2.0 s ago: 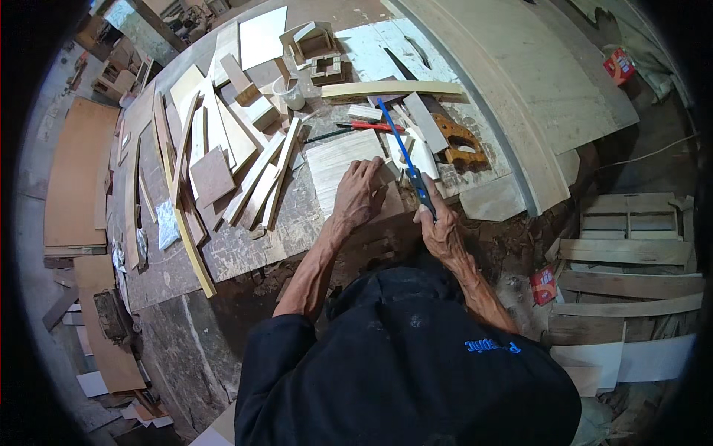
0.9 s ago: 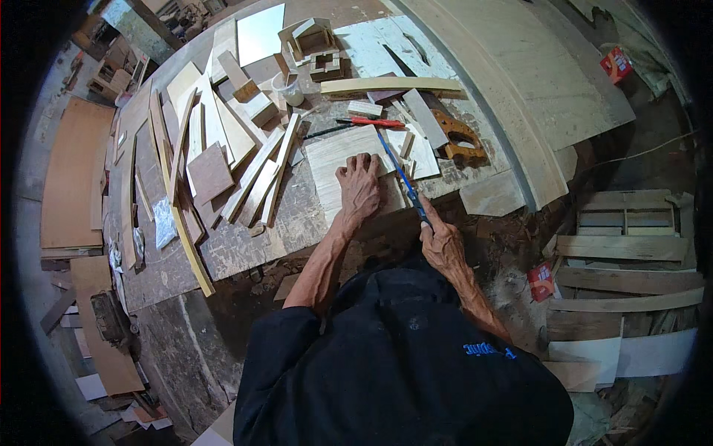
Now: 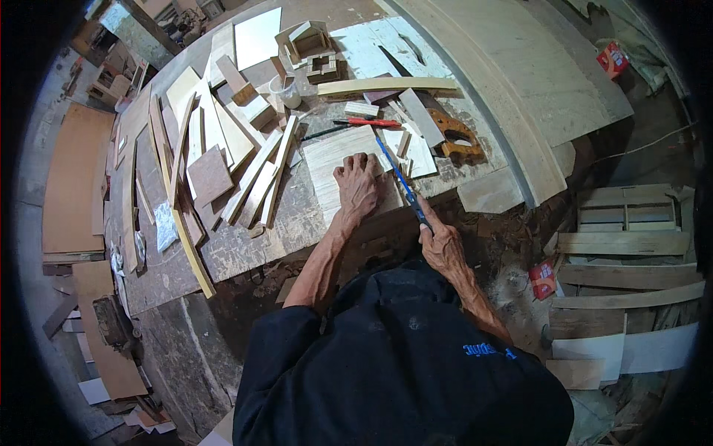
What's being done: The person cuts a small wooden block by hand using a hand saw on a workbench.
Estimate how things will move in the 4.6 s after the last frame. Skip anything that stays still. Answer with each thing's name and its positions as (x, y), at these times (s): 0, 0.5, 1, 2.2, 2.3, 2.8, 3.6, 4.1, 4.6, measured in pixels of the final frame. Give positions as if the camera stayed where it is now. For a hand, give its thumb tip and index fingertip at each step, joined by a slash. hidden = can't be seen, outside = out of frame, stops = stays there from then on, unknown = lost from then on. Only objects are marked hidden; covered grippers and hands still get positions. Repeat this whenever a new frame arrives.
right hand: (426, 228)/(423, 197) (426, 227)/(422, 196) (422, 229)/(420, 197) (416, 227)/(416, 195) (414, 225)/(414, 193) (415, 228)/(416, 197) (415, 221)/(416, 189) (415, 228)/(413, 199) (416, 227)/(408, 204)

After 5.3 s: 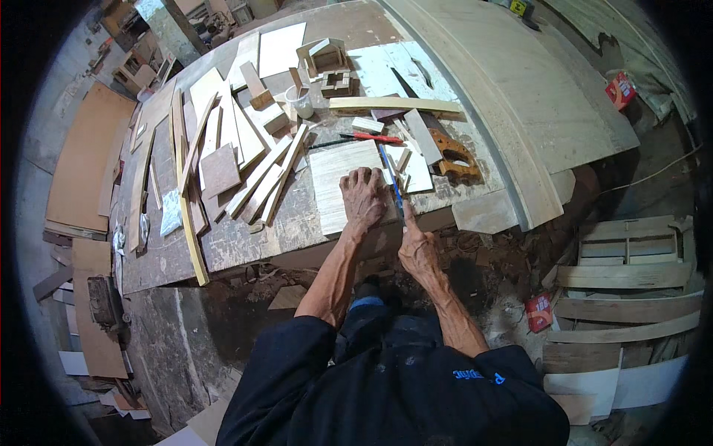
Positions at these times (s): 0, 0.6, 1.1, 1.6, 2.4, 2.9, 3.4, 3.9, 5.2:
right hand: (420, 240)/(410, 224) (411, 236)/(400, 213) (410, 236)/(406, 220) (406, 244)/(408, 211) (414, 243)/(409, 215) (408, 247)/(411, 215) (406, 240)/(413, 206) (404, 242)/(410, 208) (408, 237)/(409, 231)

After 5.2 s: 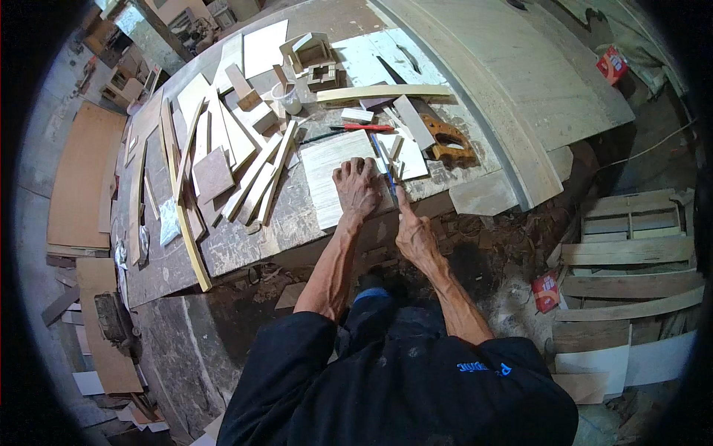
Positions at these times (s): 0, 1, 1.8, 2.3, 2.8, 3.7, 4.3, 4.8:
small blue hand saw: (391, 180) (391, 183) (389, 181) (396, 193) (392, 181) (389, 187) (390, 178) (390, 190)
right hand: (404, 225)/(405, 220) (418, 229)/(408, 214) (408, 226)/(396, 205) (404, 235)/(403, 202) (413, 226)/(400, 209) (408, 229)/(405, 206) (403, 226)/(405, 188) (405, 240)/(403, 198)

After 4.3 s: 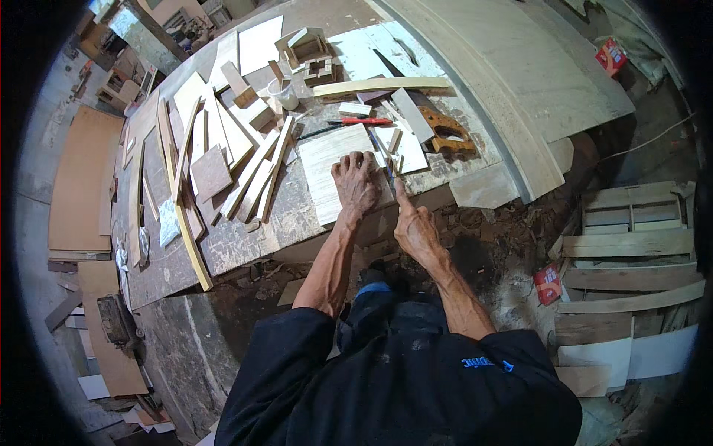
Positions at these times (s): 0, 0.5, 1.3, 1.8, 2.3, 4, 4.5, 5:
right hand: (403, 220)/(405, 182) (406, 235)/(404, 192) (402, 217)/(402, 176) (409, 224)/(402, 195) (406, 220)/(403, 188) (402, 213)/(402, 184) (403, 223)/(402, 188) (405, 221)/(401, 183)

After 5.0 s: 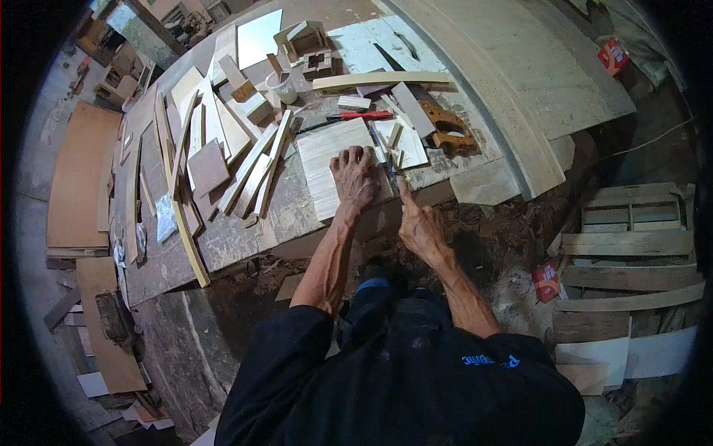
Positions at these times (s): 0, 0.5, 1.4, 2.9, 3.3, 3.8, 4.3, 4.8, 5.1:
small blue hand saw: (393, 173) (389, 169) (391, 170) (390, 161) (384, 164) (389, 185) (390, 163) (394, 192) (405, 186)
right hand: (404, 216)/(400, 178) (401, 209)/(402, 171) (404, 219)/(403, 179) (399, 211)/(400, 170) (399, 216)/(399, 173) (403, 224)/(401, 181) (401, 216)/(399, 175) (407, 234)/(408, 201) (416, 233)/(421, 199)

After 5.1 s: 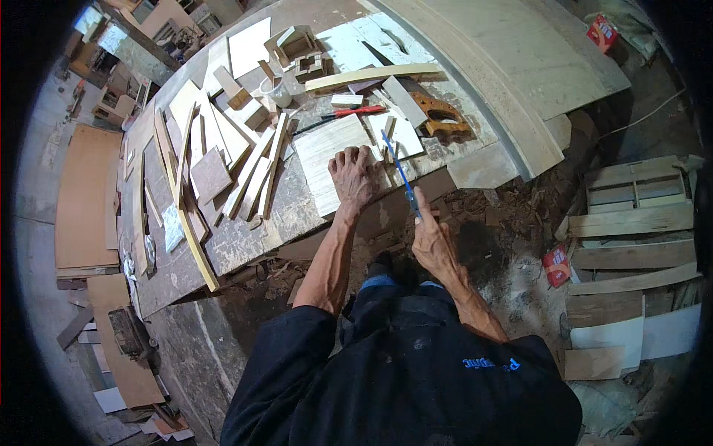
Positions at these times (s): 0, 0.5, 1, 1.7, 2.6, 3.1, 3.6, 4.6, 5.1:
small blue hand saw: (403, 176) (397, 182) (398, 183) (390, 172) (388, 159) (397, 167) (394, 172) (397, 179) (399, 178)
left hand: (377, 164)/(367, 150) (375, 164)/(364, 150) (375, 164)/(364, 149) (373, 163)/(366, 148) (362, 170)/(362, 150) (362, 167)/(365, 149) (361, 166)/(364, 150) (374, 171)/(365, 153) (374, 173)/(364, 154)
right hand: (418, 221)/(420, 187) (412, 224)/(413, 190) (413, 225)/(414, 192) (402, 210)/(403, 175) (396, 199)/(399, 163) (410, 208)/(411, 172) (406, 211)/(402, 178) (416, 225)/(414, 190) (419, 223)/(417, 188)

